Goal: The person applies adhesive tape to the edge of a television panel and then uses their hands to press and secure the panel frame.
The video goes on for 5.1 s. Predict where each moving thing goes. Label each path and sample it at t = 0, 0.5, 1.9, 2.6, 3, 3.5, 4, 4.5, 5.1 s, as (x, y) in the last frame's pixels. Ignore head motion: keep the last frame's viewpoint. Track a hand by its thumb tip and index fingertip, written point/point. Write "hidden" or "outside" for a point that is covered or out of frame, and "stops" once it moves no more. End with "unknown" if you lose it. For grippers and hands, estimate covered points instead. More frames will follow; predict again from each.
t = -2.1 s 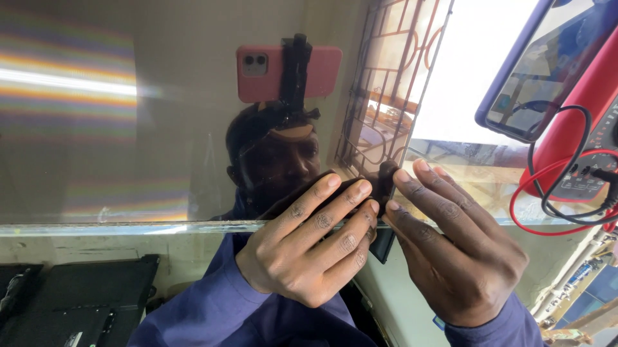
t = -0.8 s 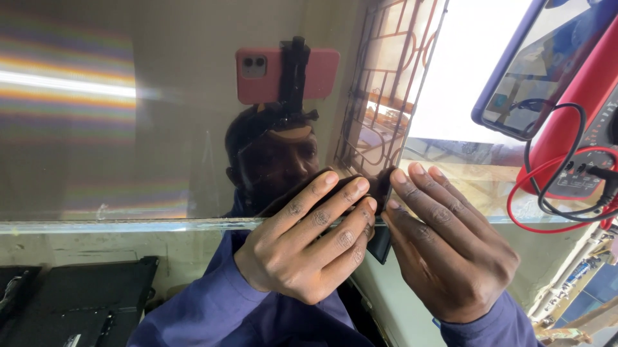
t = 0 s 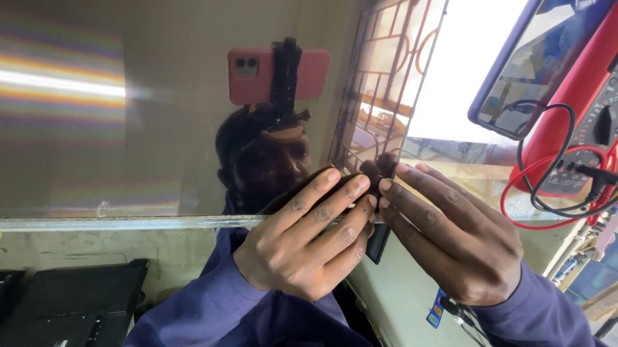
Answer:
left hand: (371, 225)/(371, 216) (373, 227)/(371, 220) (376, 227)/(372, 217) (375, 225)/(371, 218) (374, 228)/(373, 215) (361, 244)/(371, 222) (371, 230)/(369, 217) (403, 243)/(404, 226) (451, 220)/(441, 215)
right hand: (397, 224)/(383, 209) (393, 222)/(382, 213) (397, 219)/(383, 211) (396, 218)/(382, 211) (388, 225)/(389, 213) (387, 229)/(378, 218) (409, 217)/(406, 222) (445, 246)/(434, 229) (432, 234)/(420, 217)

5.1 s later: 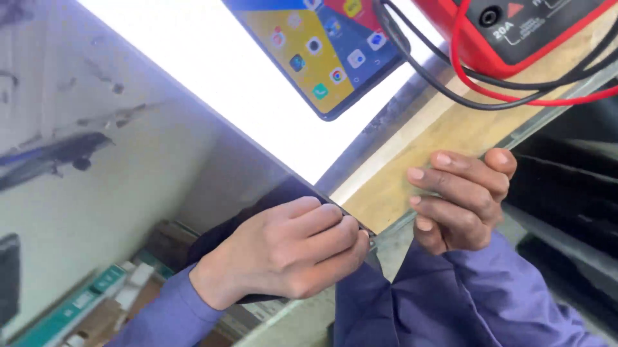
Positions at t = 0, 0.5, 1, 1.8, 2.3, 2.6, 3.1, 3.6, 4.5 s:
left hand: (372, 235)/(355, 241) (385, 239)/(385, 236) (386, 243)/(390, 241) (394, 241)/(392, 239) (396, 236)/(394, 238) (398, 236)/(396, 238) (396, 232)/(393, 241) (396, 229)/(395, 241) (398, 234)/(397, 238)
right hand: (427, 221)/(415, 203) (439, 221)/(409, 204) (444, 221)/(411, 201) (450, 218)/(413, 200) (452, 213)/(414, 200) (453, 215)/(414, 200) (452, 219)/(414, 200) (450, 215)/(412, 200) (452, 214)/(412, 200)

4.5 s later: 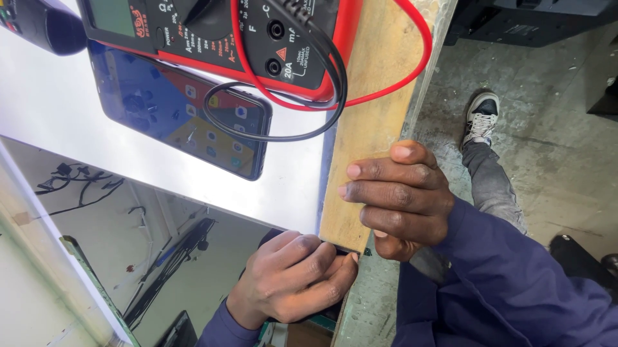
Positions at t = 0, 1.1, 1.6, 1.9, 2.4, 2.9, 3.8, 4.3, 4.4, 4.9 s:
left hand: (352, 258)/(354, 262) (358, 261)/(347, 259) (356, 255)/(346, 268) (356, 256)/(346, 265) (351, 263)/(347, 260) (353, 253)/(333, 268) (345, 254)/(337, 270) (355, 262)/(347, 262) (355, 260)/(343, 264) (351, 257)/(342, 263)

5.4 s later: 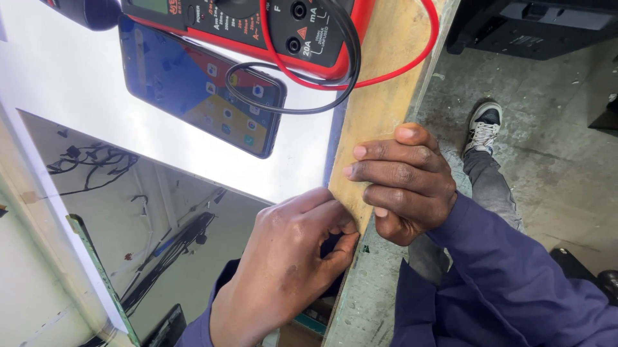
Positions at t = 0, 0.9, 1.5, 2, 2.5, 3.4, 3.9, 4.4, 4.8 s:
left hand: (349, 226)/(342, 237) (345, 244)/(341, 247) (349, 244)/(350, 245) (355, 240)/(351, 244) (356, 238)/(350, 242) (357, 239)/(356, 244) (353, 239)/(348, 240) (355, 243)/(354, 244) (354, 240)/(352, 245)

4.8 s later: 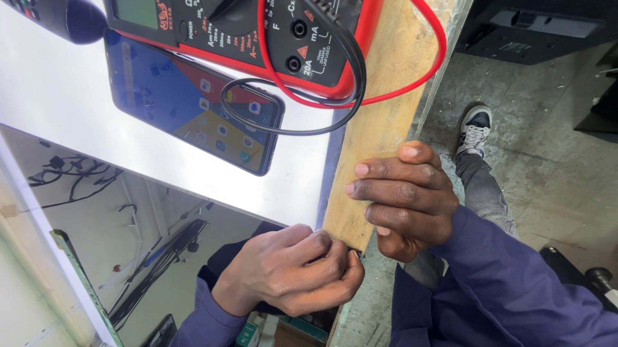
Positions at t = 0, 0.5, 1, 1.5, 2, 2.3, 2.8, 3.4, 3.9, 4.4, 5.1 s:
left hand: (357, 262)/(356, 266) (352, 257)/(343, 267) (338, 262)/(335, 263) (294, 327)/(298, 325) (268, 336)/(269, 337) (268, 338)/(268, 340) (264, 341)/(262, 345) (257, 342)/outside (265, 332)/(275, 339) (283, 296)/(293, 307) (311, 291)/(304, 290)
right hand: (389, 230)/(366, 216) (388, 223)/(366, 215) (373, 230)/(357, 219) (309, 279)/(312, 275) (297, 292)/(305, 292) (291, 294)/(319, 303) (296, 290)/(322, 301) (298, 285)/(314, 291) (298, 289)/(317, 289) (291, 291)/(316, 284) (321, 285)/(333, 281)

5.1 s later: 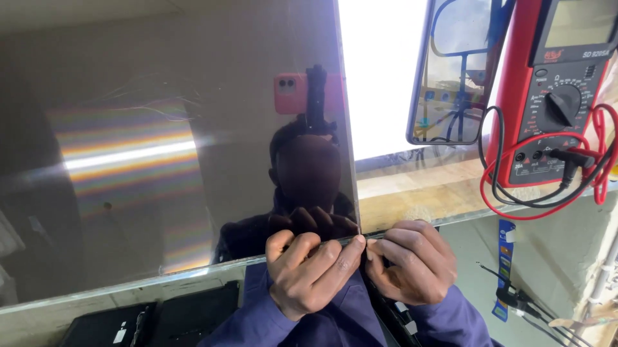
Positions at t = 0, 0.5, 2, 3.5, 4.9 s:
left hand: (362, 240)/(363, 237) (365, 250)/(368, 253) (362, 251)/(365, 256) (356, 216)/(359, 211) (356, 205)/(357, 207)
right hand: (368, 242)/(375, 246) (359, 242)/(363, 237) (361, 240)/(369, 242) (367, 246)/(370, 246) (375, 229)/(373, 221)

